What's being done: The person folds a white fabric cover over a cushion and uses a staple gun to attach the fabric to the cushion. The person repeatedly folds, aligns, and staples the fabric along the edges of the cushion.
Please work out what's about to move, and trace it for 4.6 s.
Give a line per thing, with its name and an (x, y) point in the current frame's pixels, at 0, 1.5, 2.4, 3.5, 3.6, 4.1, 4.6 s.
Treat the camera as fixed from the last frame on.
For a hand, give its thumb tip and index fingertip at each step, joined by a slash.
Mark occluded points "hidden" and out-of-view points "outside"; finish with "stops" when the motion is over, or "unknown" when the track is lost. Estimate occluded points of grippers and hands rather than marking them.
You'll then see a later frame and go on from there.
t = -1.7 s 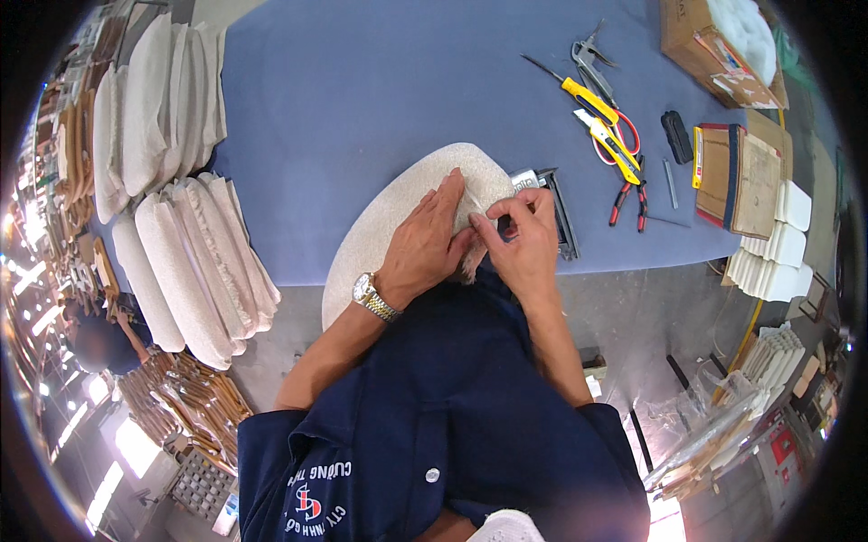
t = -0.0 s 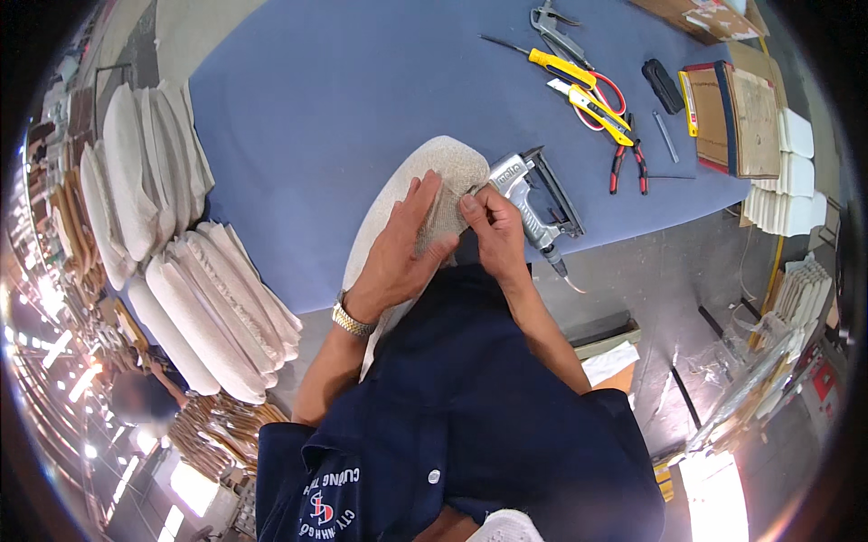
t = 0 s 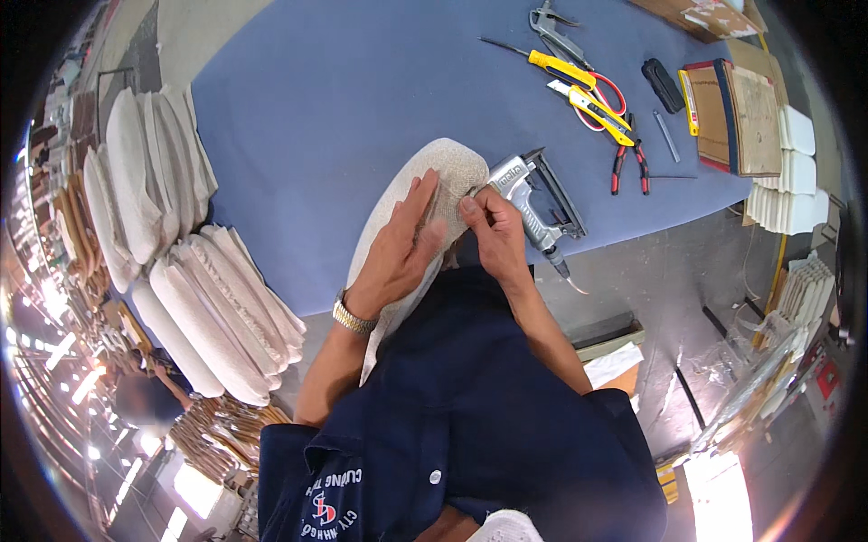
curved cushion with white fabric cover: (400, 230) (410, 211) (393, 249) (404, 226) (405, 225) (403, 211) (401, 229)
silver pneumatic staple gun: (533, 202) (533, 202) (526, 184) (507, 194) (506, 192) (514, 214) (530, 227)
left hand: (443, 231)/(433, 177) (434, 226)/(423, 157) (427, 163)/(411, 112) (438, 186)/(429, 121) (441, 189)/(433, 122) (452, 206)/(448, 130) (478, 208)/(445, 144)
right hand: (460, 202)/(470, 220) (448, 179)/(457, 191) (500, 197)/(511, 173) (498, 224)/(486, 160) (498, 222)/(483, 158) (501, 230)/(492, 173) (517, 241)/(516, 194)

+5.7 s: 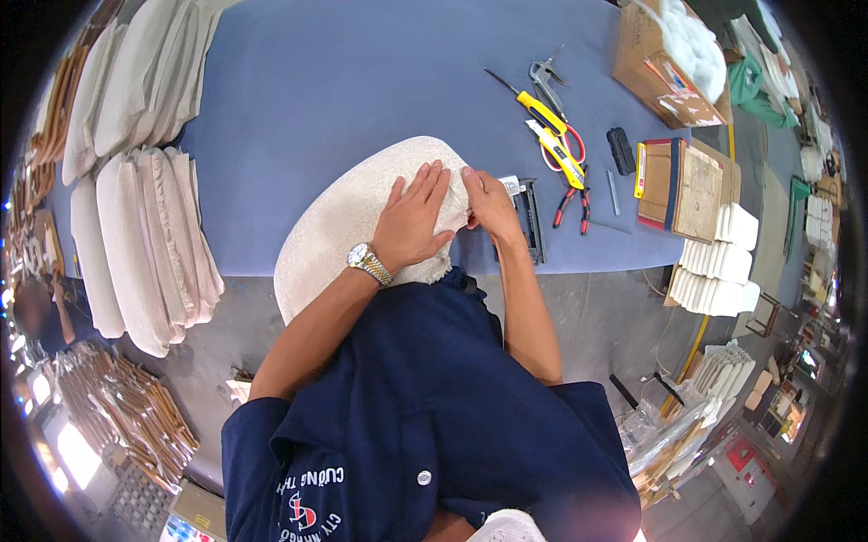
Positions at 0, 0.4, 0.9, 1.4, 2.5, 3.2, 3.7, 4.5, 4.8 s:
silver pneumatic staple gun: (525, 210) (525, 210) (525, 210) (504, 200) (453, 174) (465, 185) (501, 211) (494, 224) (494, 224)
left hand: (449, 234)/(445, 170) (446, 230)/(453, 172) (410, 186)/(427, 140) (401, 161)/(409, 122) (396, 162)/(416, 123) (406, 174)/(414, 127) (438, 215)/(429, 158) (368, 265)/(385, 205) (370, 278)/(385, 216)
right hand: (463, 168)/(459, 187) (452, 187)/(457, 186) (470, 190)/(484, 167) (487, 213)/(516, 179) (434, 196)/(454, 145) (448, 203)/(463, 150) (469, 222)/(476, 201) (413, 224)/(413, 248) (429, 194)/(424, 228)

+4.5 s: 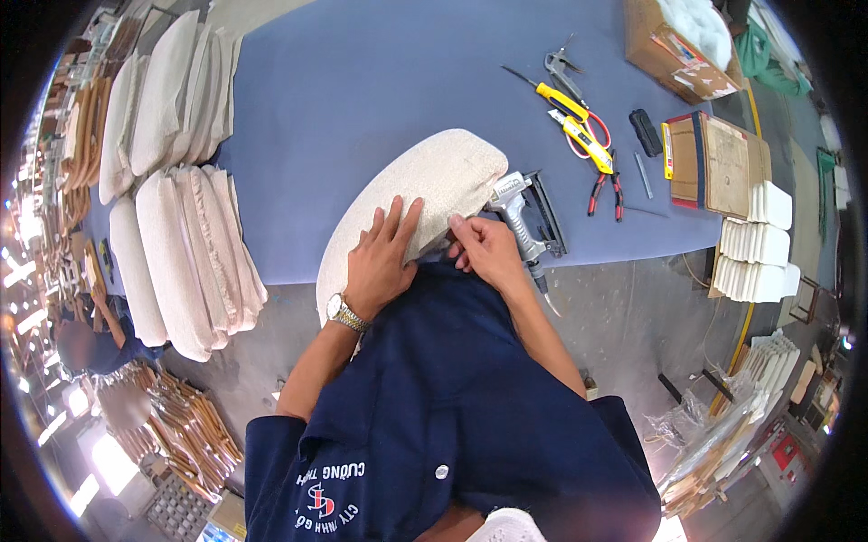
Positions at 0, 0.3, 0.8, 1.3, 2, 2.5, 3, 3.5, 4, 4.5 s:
curved cushion with white fabric cover: (397, 210) (411, 229) (407, 234) (404, 231) (408, 223) stops
silver pneumatic staple gun: (526, 214) (526, 214) (526, 214) (526, 214) (552, 204) (556, 241) (514, 240) (514, 239) (508, 250) (502, 250)
left hand: (409, 262)/(421, 201) (410, 273)/(422, 211) (441, 159)/(453, 149) (481, 220)/(468, 167) (488, 209)/(472, 161) (474, 221)/(462, 170) (462, 224)/(457, 166) (463, 229)/(464, 166) (462, 238)/(462, 173) (452, 234)/(456, 170)
right hand: (450, 218)/(451, 243) (463, 187)/(462, 222) (461, 187)/(452, 215) (494, 205)/(491, 224) (555, 205)/(577, 191) (523, 258)/(530, 243) (494, 260)/(504, 242) (497, 264)/(506, 246) (492, 280)/(503, 251) (488, 273)/(495, 256)

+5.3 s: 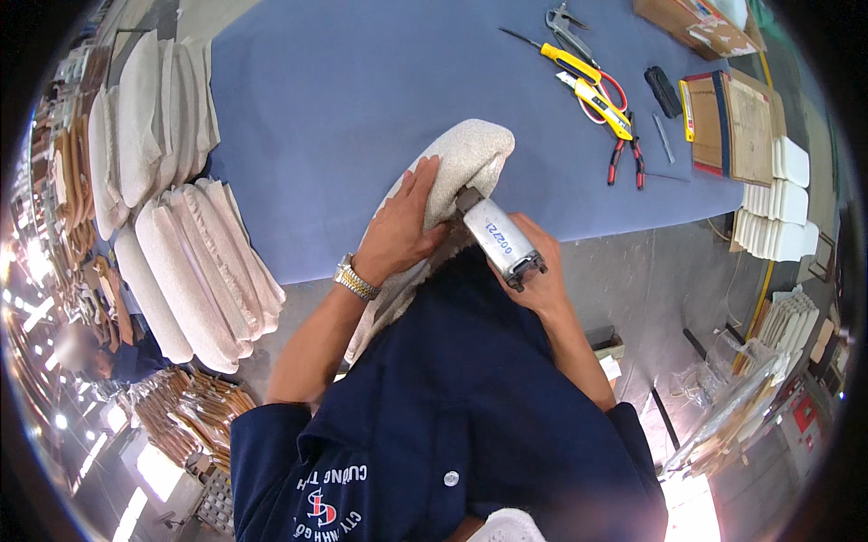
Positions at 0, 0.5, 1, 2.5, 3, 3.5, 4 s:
curved cushion with white fabric cover: (423, 224) (431, 223) (431, 212) (421, 203) (439, 205) (439, 200) (440, 198)
silver pneumatic staple gun: (499, 237) (501, 260) (467, 266) (464, 195) (502, 217) (501, 232) (505, 240)
left hand: (447, 228)/(433, 158) (444, 242)/(435, 169) (438, 229)/(422, 170) (422, 176)/(427, 142) (447, 207)/(417, 152) (449, 216)/(421, 156) (447, 221)/(427, 158)
right hand: (489, 255)/(493, 230) (489, 279)/(492, 241) (465, 293)/(472, 248) (465, 224)/(468, 184) (491, 243)/(492, 203) (491, 249)/(497, 223) (493, 258)/(498, 237)

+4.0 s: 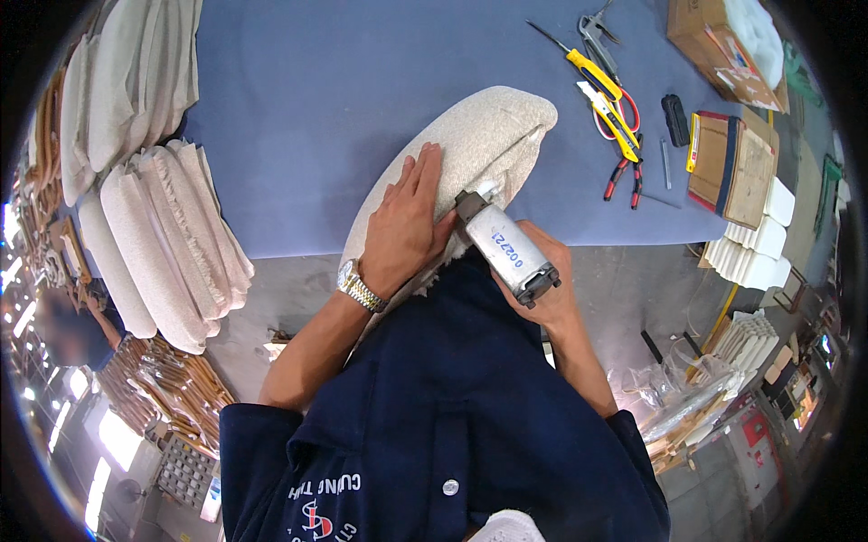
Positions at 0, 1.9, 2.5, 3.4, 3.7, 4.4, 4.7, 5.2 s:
curved cushion with white fabric cover: (441, 190) (431, 206) (440, 201) (430, 202) (432, 200) (434, 199) (418, 214) (408, 205)
silver pneumatic staple gun: (506, 247) (508, 239) (492, 268) (486, 274) (484, 281) (473, 282) (471, 255) (456, 246)
left hand: (444, 213)/(433, 145) (441, 229)/(423, 159) (432, 243)/(410, 177) (426, 243)/(412, 176) (431, 249)/(417, 179) (428, 241)/(416, 170) (428, 247)/(422, 163) (386, 216)/(390, 164)
right hand: (491, 263)/(499, 242) (486, 262)/(495, 230) (479, 281)/(482, 251) (471, 289)/(477, 262) (473, 295)/(474, 266) (462, 299)/(465, 263) (456, 283)/(461, 240) (438, 264)/(439, 216)

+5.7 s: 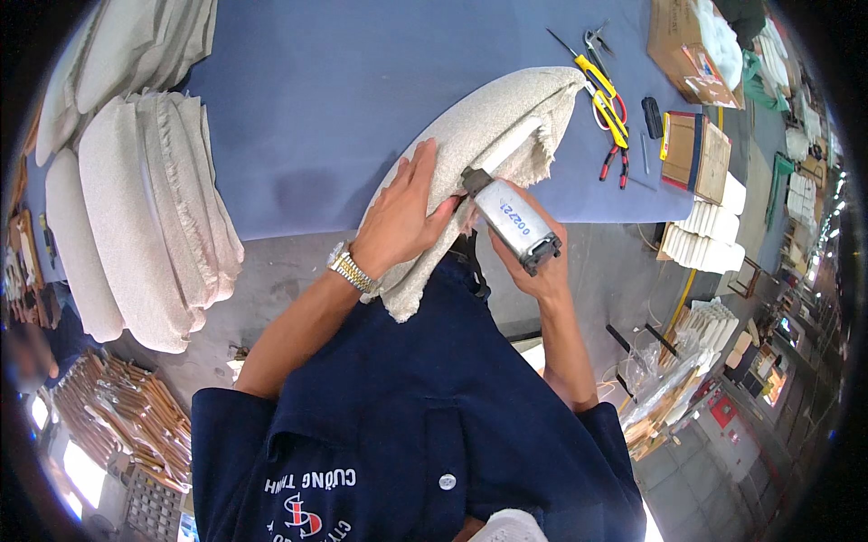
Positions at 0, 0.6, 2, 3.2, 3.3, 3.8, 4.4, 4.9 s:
silver pneumatic staple gun: (511, 220) (517, 229) (502, 248) (496, 254) (493, 261) (489, 266) (480, 277) (475, 272)
left hand: (448, 202)/(428, 140) (451, 212)/(437, 144) (452, 232)/(446, 148) unknown
right hand: (492, 229)/(502, 184) (501, 239)/(503, 191) (483, 263)/(485, 212) (475, 266)/(478, 220) (476, 272)/(480, 224) (472, 277)/(473, 230) (463, 287)/(466, 238) (459, 284)/(458, 241)

